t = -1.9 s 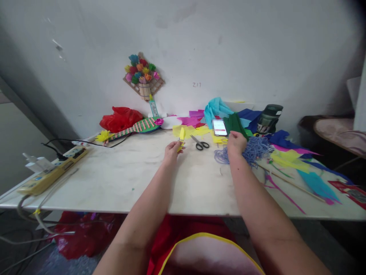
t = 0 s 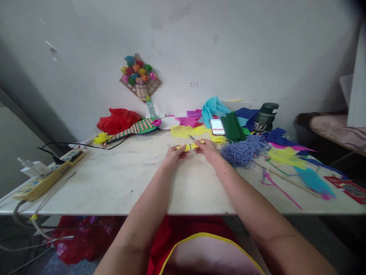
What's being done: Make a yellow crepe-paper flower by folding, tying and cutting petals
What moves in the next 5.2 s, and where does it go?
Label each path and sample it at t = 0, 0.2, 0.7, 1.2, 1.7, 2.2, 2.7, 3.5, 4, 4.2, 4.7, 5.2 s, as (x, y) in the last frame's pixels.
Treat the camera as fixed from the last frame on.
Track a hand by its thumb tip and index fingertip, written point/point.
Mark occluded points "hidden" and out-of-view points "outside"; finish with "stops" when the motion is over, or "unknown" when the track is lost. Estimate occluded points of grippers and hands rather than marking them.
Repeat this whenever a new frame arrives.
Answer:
folded yellow crepe paper: (189, 147) (188, 147) (187, 148) (191, 151) (189, 155) (189, 149) (184, 147) stops
strand of blue-purple yarn: (190, 147) (188, 147) (187, 148) (191, 152) (190, 155) hidden hidden hidden hidden hidden (186, 147) (185, 147)
left hand: (185, 145)/(187, 148) (184, 144)/(184, 148) (183, 144)/(185, 148) (190, 152)/(190, 155) (191, 154)/(189, 158) (189, 148)/(186, 152) (185, 146)/(183, 149) stops
right hand: (193, 140)/(196, 142) (192, 143)/(194, 144) (190, 146)/(192, 145) (191, 146)/(192, 142) (189, 150)/(187, 145) (191, 144)/(191, 139) (187, 149)/(186, 149) stops

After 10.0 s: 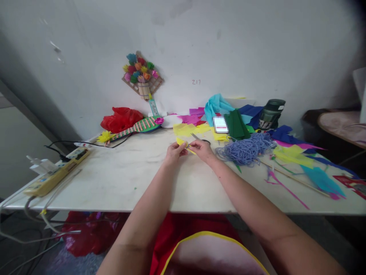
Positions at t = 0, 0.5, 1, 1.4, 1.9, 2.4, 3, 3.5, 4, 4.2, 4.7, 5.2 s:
left hand: (187, 143)/(186, 144) (185, 143)/(186, 145) (186, 143)/(186, 145) (186, 144)/(186, 145) (187, 144)/(185, 147) (187, 144)/(185, 147) (187, 145)/(184, 150) (185, 142)/(183, 145) (182, 139)/(183, 145) (175, 137)/(184, 143) (182, 142)/(185, 147) (189, 147)/(190, 149)
right hand: (189, 147)/(189, 147) (191, 145)/(188, 145) (189, 150)/(189, 147) (188, 151)/(189, 149) (188, 152)/(189, 149) (188, 153)/(187, 150) (186, 154)/(187, 154) (188, 146)/(190, 148) (188, 148)/(190, 147) (190, 147)/(191, 147) (192, 148)/(194, 148) (195, 142)/(195, 145)

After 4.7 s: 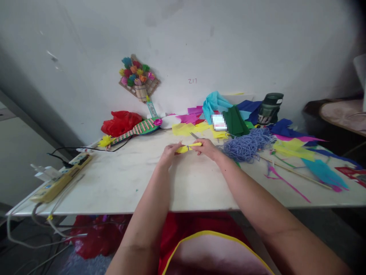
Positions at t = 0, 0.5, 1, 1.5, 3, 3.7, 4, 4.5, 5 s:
left hand: (181, 142)/(185, 147) (188, 147)/(189, 149) (191, 149)/(192, 152) (193, 149)/(193, 152) (186, 145)/(184, 142) (187, 145)/(187, 146) (187, 145)/(189, 149) (190, 150)/(189, 151) (186, 146)/(186, 147)
right hand: (191, 148)/(193, 147) (193, 141)/(194, 144) (190, 146)/(194, 148) (190, 145)/(195, 148) (191, 144)/(195, 147) (196, 138)/(198, 139) (192, 145)/(191, 145) (192, 148)/(192, 150) (197, 136)/(195, 141)

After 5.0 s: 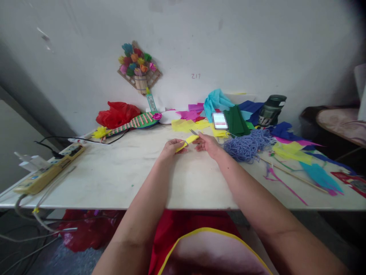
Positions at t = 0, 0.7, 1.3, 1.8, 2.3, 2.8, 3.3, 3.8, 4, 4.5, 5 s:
folded yellow crepe paper: (187, 143) (190, 150) (189, 149) (185, 146) (186, 146) stops
strand of blue-purple yarn: (187, 143) (190, 150) (189, 149) (185, 146) (186, 146) stops
left hand: (186, 143)/(185, 144) (194, 151)/(192, 153) (193, 150)/(190, 149) (190, 146)/(186, 145) (190, 147)/(188, 145) (189, 148)/(189, 145) (191, 148)/(190, 145) (192, 148)/(190, 145) (192, 148)/(190, 146) (192, 149)/(190, 147) (192, 149)/(191, 148)
right hand: (198, 134)/(195, 138) (189, 146)/(191, 147) (189, 144)/(191, 146) (194, 139)/(194, 139) (192, 141)/(192, 141) (192, 143)/(192, 141) (192, 142)/(193, 141) (193, 142)/(194, 140) (192, 142)/(193, 140) (189, 146)/(191, 144) (189, 145)/(193, 146)

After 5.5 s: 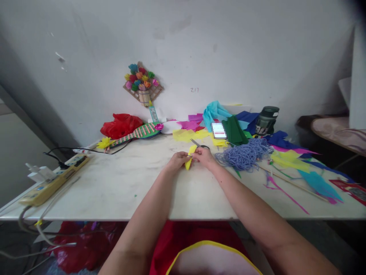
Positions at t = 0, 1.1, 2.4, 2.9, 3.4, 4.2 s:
left hand: (194, 157)/(192, 158) (193, 156)/(192, 155) (189, 155)/(189, 150) (194, 160)/(193, 151) (192, 157)/(194, 149) (192, 152)/(191, 158)
right hand: (191, 154)/(194, 155) (191, 154)/(191, 154) (193, 153)/(187, 151) (191, 153)/(192, 156) (191, 152)/(194, 155) (190, 157)/(192, 160)

